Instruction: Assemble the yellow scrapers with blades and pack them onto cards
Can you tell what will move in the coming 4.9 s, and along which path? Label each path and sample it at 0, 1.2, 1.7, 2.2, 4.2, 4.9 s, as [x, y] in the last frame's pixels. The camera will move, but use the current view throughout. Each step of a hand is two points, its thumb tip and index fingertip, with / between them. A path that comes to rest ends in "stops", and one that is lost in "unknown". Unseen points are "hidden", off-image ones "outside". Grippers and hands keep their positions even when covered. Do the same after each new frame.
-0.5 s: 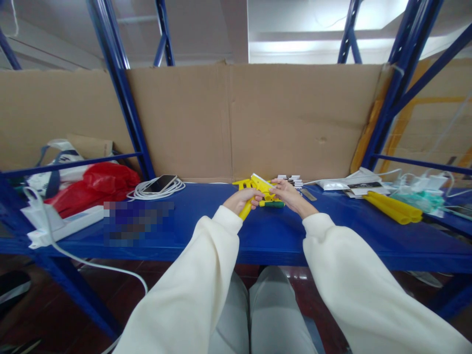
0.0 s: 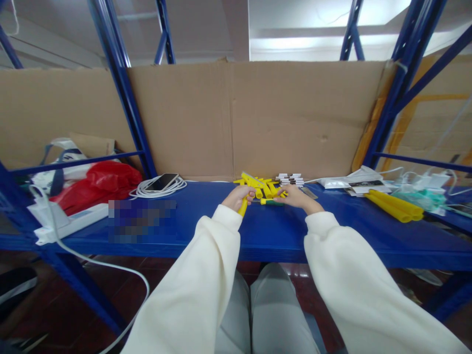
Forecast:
green and yellow screwdriver: [270, 202] hidden hidden [283, 177] stops

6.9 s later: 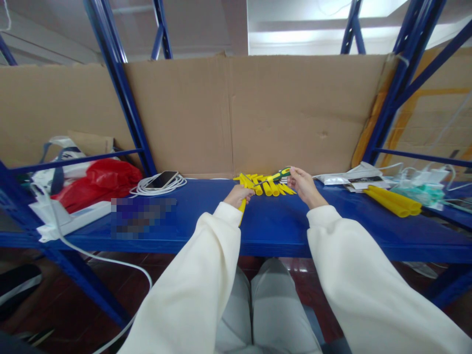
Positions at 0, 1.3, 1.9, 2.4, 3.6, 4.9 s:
green and yellow screwdriver: [280, 175] [280, 175] [280, 176] [281, 176] [280, 178] [277, 186]
right hand: [285, 165]/[288, 169] [285, 165]/[291, 175] [285, 164]/[292, 177] [285, 164]/[292, 176] [284, 165]/[290, 176] [280, 177]/[281, 182]

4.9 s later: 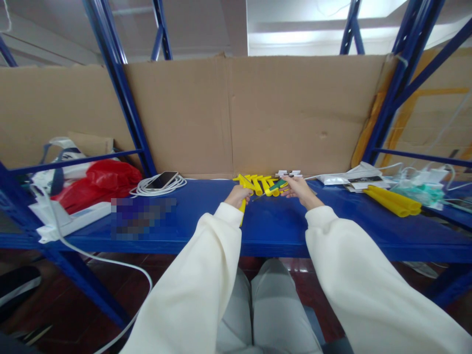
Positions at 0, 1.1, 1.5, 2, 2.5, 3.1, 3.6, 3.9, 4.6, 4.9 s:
yellow scraper with blade: [245, 196] [253, 192] [260, 191] [262, 189] [263, 188] [263, 187] [264, 186] [263, 182] [261, 185] [257, 192]
green and yellow screwdriver: [277, 186] [271, 200] stops
left hand: [252, 193]/[255, 190] [257, 191]/[260, 180] [261, 194]/[267, 184] [259, 196]/[267, 186] [261, 196]/[270, 185] [261, 195]/[269, 185] [261, 194]/[270, 184] [260, 189]/[268, 177] [256, 193]/[265, 175] [261, 188]/[258, 169]
right hand: [280, 177]/[281, 182] [299, 192]/[298, 192] [296, 195]/[297, 192] [281, 184]/[280, 186] [273, 188]/[275, 190] [272, 186]/[274, 189] [269, 186]/[275, 186] [271, 179]/[274, 181] [279, 177]/[278, 181] [302, 187]/[298, 183]

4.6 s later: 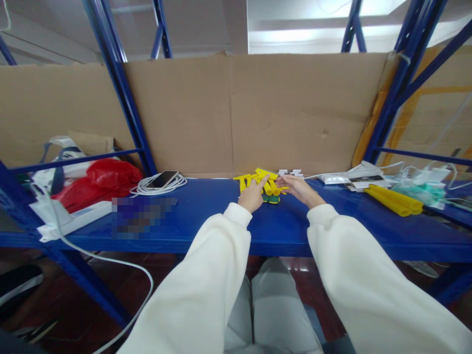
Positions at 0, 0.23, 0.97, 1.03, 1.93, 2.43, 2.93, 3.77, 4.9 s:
yellow scraper with blade: [262, 184] [257, 192] [262, 196] [262, 196] [262, 196] [264, 197] [263, 197] [255, 193] [256, 197]
left hand: [257, 192]/[266, 175] [262, 187]/[258, 168] [270, 192]/[265, 175] [270, 192]/[265, 175] [272, 192]/[265, 178] [273, 194]/[270, 179] [273, 196]/[268, 179] [262, 186]/[252, 175] [263, 193]/[256, 182]
right hand: [280, 176]/[278, 180] [303, 187]/[299, 182] [304, 192]/[298, 188] [304, 192]/[299, 188] [290, 181]/[288, 183] [273, 177]/[277, 180] [272, 179]/[276, 181] [270, 205]/[268, 200] unknown

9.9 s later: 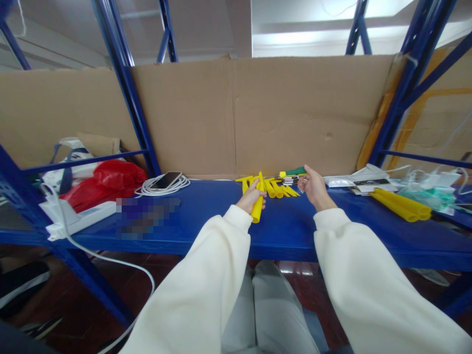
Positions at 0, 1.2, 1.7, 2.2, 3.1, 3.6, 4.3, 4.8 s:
green and yellow screwdriver: [291, 172] [289, 172] [291, 173] [289, 172] [289, 173] [289, 173] [287, 183] [280, 195]
right hand: [301, 160]/[306, 171] [301, 160]/[303, 168] [302, 160]/[303, 170] [298, 161]/[304, 171] [297, 162]/[304, 171] [297, 162]/[303, 172] [292, 174]/[296, 178] [285, 189]/[286, 191]

